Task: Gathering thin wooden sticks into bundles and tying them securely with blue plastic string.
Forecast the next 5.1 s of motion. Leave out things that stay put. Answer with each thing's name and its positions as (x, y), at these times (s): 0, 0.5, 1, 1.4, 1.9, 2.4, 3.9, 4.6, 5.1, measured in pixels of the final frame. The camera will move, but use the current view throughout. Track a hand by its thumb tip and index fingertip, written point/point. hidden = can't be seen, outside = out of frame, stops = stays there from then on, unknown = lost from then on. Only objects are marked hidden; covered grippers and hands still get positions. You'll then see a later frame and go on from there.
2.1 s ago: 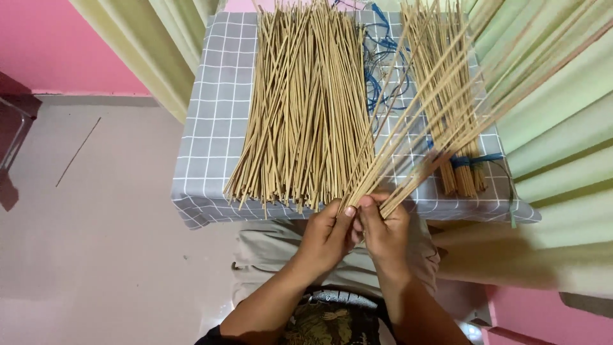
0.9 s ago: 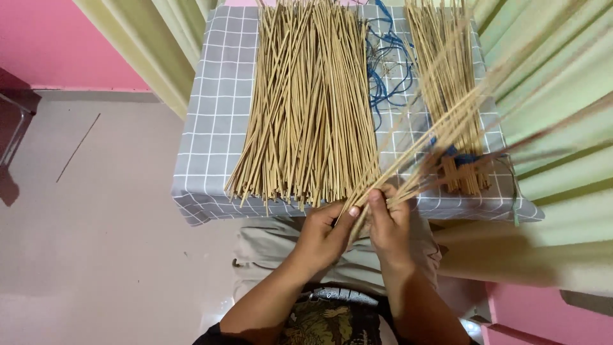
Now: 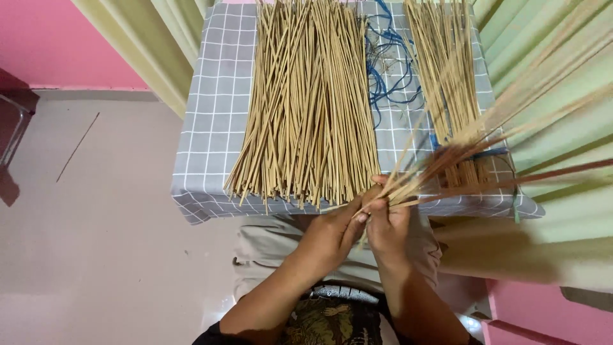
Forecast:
bunch of thin wooden sticks: (474, 134) (491, 178) (513, 106) (440, 71) (367, 65) (452, 62) (483, 106) (551, 122) (454, 68)
left hand: (364, 216)/(366, 196) (375, 231)/(368, 204) (332, 218)/(334, 204) (339, 221)/(344, 214) (342, 223)/(347, 217) (344, 203)/(348, 191) (342, 212)/(349, 224) (357, 228)/(356, 209) (360, 233)/(358, 220)
right hand: (376, 195)/(373, 181) (417, 199)/(406, 189) (436, 141)/(432, 161) (400, 130)/(406, 135) (374, 129)/(378, 130) (390, 123)/(394, 115) (401, 171)/(387, 167) (530, 107)/(504, 120) (402, 125)/(397, 135)

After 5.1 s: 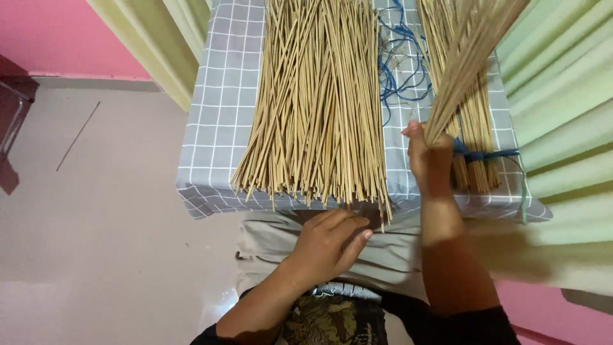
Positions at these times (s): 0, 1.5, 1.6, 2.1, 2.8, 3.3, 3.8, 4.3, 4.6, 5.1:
bunch of thin wooden sticks: (466, 67) (462, 93) (456, 95) (507, 182) (505, 147) (501, 110) (503, 132) (503, 133) (514, 151) (514, 137)
left hand: (367, 234)/(365, 221) (366, 161)/(378, 153) (357, 156)/(371, 165) (322, 158)/(343, 167) (375, 203)/(382, 213) (348, 193)/(360, 199) (360, 202)/(370, 224) (363, 204)/(371, 224) (357, 203)/(371, 201) (360, 208)/(377, 206)
right hand: (410, 124)/(405, 135) (367, 177)/(371, 162) (361, 181)/(366, 163) (408, 187)/(380, 192) (380, 189)/(375, 189) (408, 173)/(401, 170) (378, 181)/(373, 176) (385, 178)/(384, 174) (416, 172)/(406, 176) (401, 177)/(390, 184)

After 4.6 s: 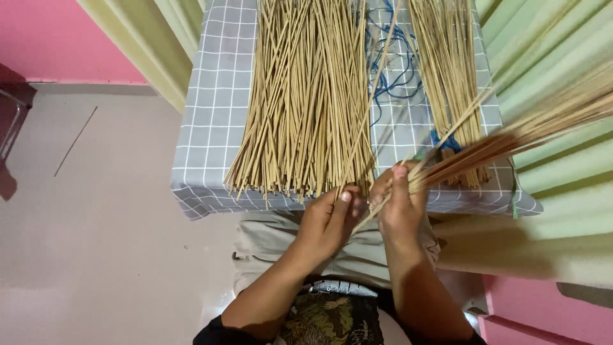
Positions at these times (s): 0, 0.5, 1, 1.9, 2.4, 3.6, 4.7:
bunch of thin wooden sticks: (498, 142) (497, 127) (495, 128) (546, 113) (480, 81) (486, 101) (487, 118)
left hand: (347, 196)/(360, 194) (350, 201)/(367, 199) (354, 204)/(367, 198) (337, 212)/(336, 191) (245, 126)/(234, 128) (349, 170)/(356, 174) (356, 193)/(356, 184)
right hand: (404, 165)/(395, 169) (389, 169)/(379, 177) (388, 170)/(380, 174) (493, 92)/(493, 104) (410, 115)/(407, 128) (376, 154)/(382, 146) (382, 169)/(374, 161)

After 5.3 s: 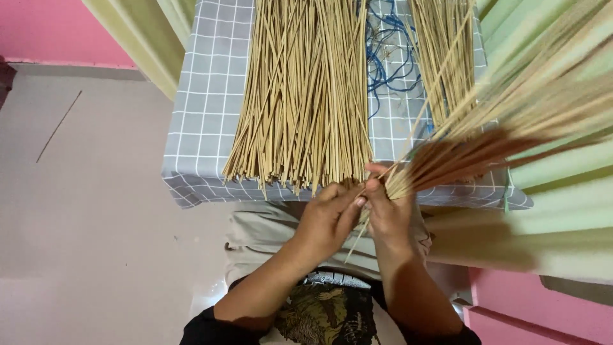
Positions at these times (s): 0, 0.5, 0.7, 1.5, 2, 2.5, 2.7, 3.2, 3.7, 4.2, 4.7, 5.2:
bunch of thin wooden sticks: (484, 134) (545, 111) (539, 83) (488, 67) (513, 83) (507, 78) (509, 77) (515, 97) (495, 128) (496, 137) (496, 130) (490, 137)
left hand: (360, 201)/(365, 188) (328, 208)/(328, 185) (300, 196)/(300, 180) (268, 123)/(252, 121) (252, 116)/(251, 118) (252, 111)/(243, 110) (241, 104)/(234, 102) (279, 121)/(288, 120) (349, 178)/(355, 190) (348, 182)/(360, 185) (359, 195)/(367, 186) (364, 207)/(365, 180)
right hand: (380, 176)/(374, 171) (514, 95)/(495, 126) (497, 73)/(506, 69) (416, 120)/(412, 134) (436, 125)/(433, 132) (422, 126)/(413, 149) (422, 131)/(412, 155) (416, 143)/(411, 136) (382, 160)/(375, 159) (390, 161)/(383, 162) (383, 167)/(397, 145) (403, 164)/(388, 172)

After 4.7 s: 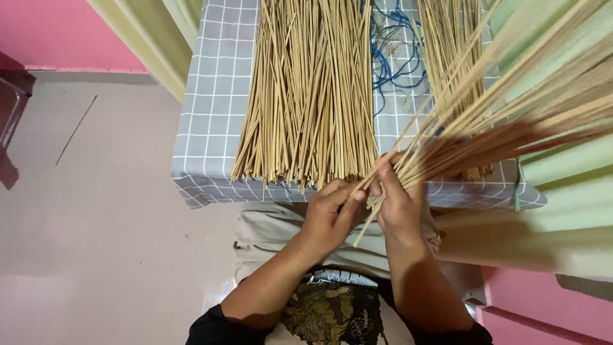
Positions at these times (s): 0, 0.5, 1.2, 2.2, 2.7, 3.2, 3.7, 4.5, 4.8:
bunch of thin wooden sticks: (498, 125) (492, 132) (497, 85) (502, 104) (509, 104) (514, 106) (515, 109) (504, 117) (516, 147)
left hand: (360, 192)/(368, 184) (366, 205)/(366, 178) (344, 206)/(347, 194) (259, 122)/(254, 127) (261, 104)/(249, 113) (263, 105)/(252, 113) (239, 100)/(234, 99) (369, 192)/(359, 204) (338, 178)/(343, 195)
right hand: (383, 164)/(397, 142) (404, 161)/(390, 169) (409, 129)/(412, 133) (423, 131)/(418, 149) (418, 134)/(417, 142) (417, 136)/(414, 149) (419, 137)/(416, 150) (371, 176)/(366, 186) (396, 158)/(387, 160)

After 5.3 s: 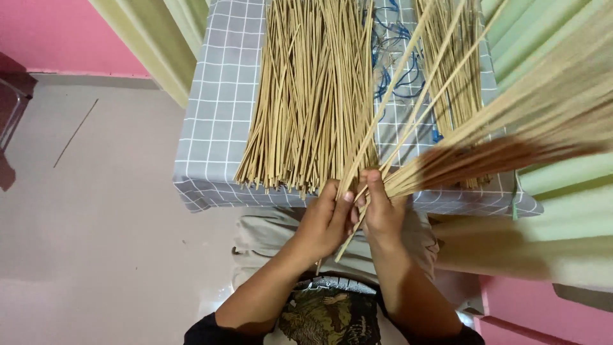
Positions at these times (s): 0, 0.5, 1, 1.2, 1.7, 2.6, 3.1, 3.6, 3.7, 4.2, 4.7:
bunch of thin wooden sticks: (498, 139) (486, 129) (506, 154) (480, 122) (491, 134) (488, 151) (541, 111) (503, 99) (494, 97) (270, 86) (211, 89)
left hand: (347, 193)/(353, 200) (354, 199)/(351, 209) (340, 191)/(347, 205) (360, 197)/(359, 212) (347, 197)/(350, 214) (363, 224)/(352, 220) (351, 216)/(346, 219) (345, 213)/(343, 217) (346, 212)/(344, 216) (371, 154)/(371, 142) (302, 139)/(328, 169)
right hand: (384, 170)/(368, 174) (362, 176)/(370, 174) (385, 175)/(382, 175) (370, 179)/(373, 169) (379, 178)/(376, 167) (382, 188)/(373, 196) (493, 97)/(491, 101) (409, 135)/(410, 145) (403, 138)/(405, 149) (355, 198)/(361, 161) (346, 200)/(350, 186)

